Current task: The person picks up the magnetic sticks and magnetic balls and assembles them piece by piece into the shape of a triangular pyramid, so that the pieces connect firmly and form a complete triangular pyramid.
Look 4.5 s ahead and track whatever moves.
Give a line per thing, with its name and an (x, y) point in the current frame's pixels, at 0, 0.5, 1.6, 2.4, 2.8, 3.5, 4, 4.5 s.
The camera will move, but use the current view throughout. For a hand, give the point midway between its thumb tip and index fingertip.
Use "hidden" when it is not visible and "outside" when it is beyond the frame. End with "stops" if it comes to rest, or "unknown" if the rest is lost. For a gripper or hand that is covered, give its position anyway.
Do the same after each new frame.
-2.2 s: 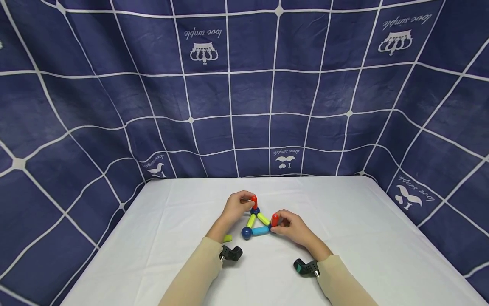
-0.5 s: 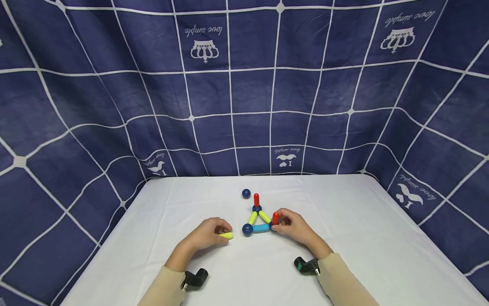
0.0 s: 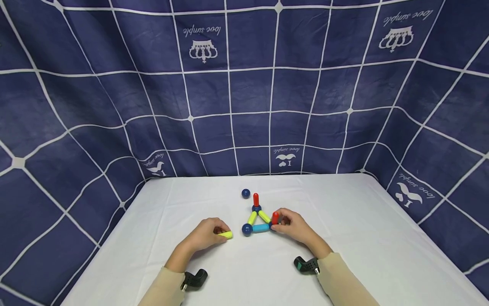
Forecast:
yellow-green magnetic stick: (225, 235) (232, 224) (245, 220) (247, 218) (249, 217) stops
left hand: (225, 240) (230, 228) (243, 221) (245, 221) stops
right hand: (270, 227) (270, 227) (270, 226) (270, 223) (269, 223) (267, 223) (267, 224) (266, 201)

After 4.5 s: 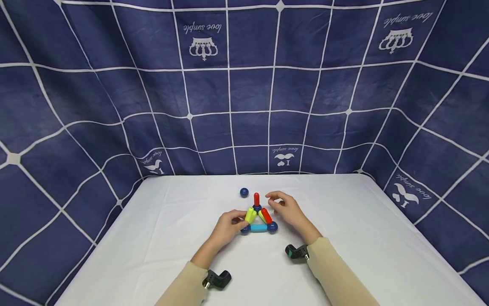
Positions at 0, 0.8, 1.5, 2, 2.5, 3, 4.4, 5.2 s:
left hand: (246, 221) (247, 221) (247, 221) (246, 221) (246, 221) (246, 221) (243, 192) (243, 199)
right hand: (265, 201) (252, 197) (253, 204) (254, 203) (266, 211) (268, 227) stops

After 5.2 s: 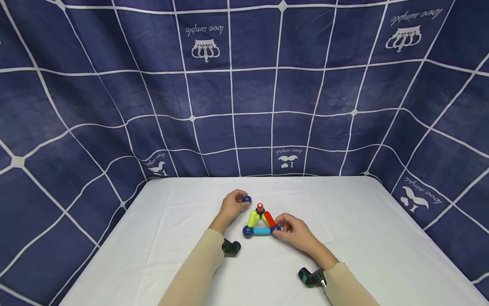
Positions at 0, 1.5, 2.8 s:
dark blue magnetic ball: (247, 200) (260, 203) (262, 210)
left hand: (246, 201) (257, 203) (259, 211)

